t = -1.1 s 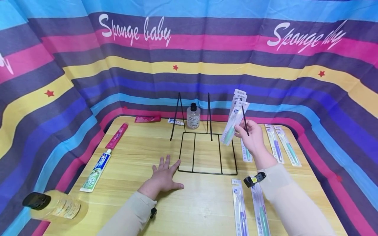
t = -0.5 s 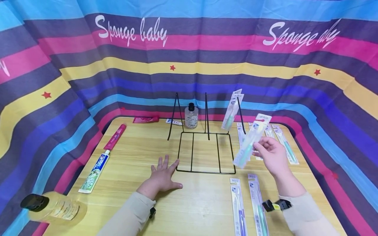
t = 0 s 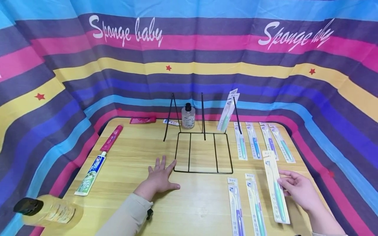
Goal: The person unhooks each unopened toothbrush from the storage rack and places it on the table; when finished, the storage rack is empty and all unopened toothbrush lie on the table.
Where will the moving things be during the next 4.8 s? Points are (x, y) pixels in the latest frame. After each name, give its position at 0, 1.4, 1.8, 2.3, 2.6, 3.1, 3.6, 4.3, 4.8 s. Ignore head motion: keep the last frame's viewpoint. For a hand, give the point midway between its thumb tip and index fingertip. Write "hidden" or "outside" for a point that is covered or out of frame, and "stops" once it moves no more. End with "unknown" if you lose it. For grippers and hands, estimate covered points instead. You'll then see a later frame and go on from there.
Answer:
packaged green toothbrush: (276, 187) (274, 209) stops
packaged green toothbrush: (229, 113) (229, 113) (229, 113) (229, 114) (230, 118) (254, 126) (285, 169) (294, 207) (293, 207)
right hand: (281, 178) (265, 154) (240, 115) (231, 118) (233, 122) (255, 131) (291, 162) (297, 201) (304, 196)

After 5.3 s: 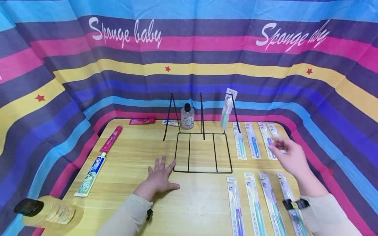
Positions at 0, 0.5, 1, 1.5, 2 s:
packaged green toothbrush: (228, 109) (228, 109) (227, 110) (234, 118) hidden
right hand: (273, 143) (240, 105) (231, 110) (239, 119) unknown

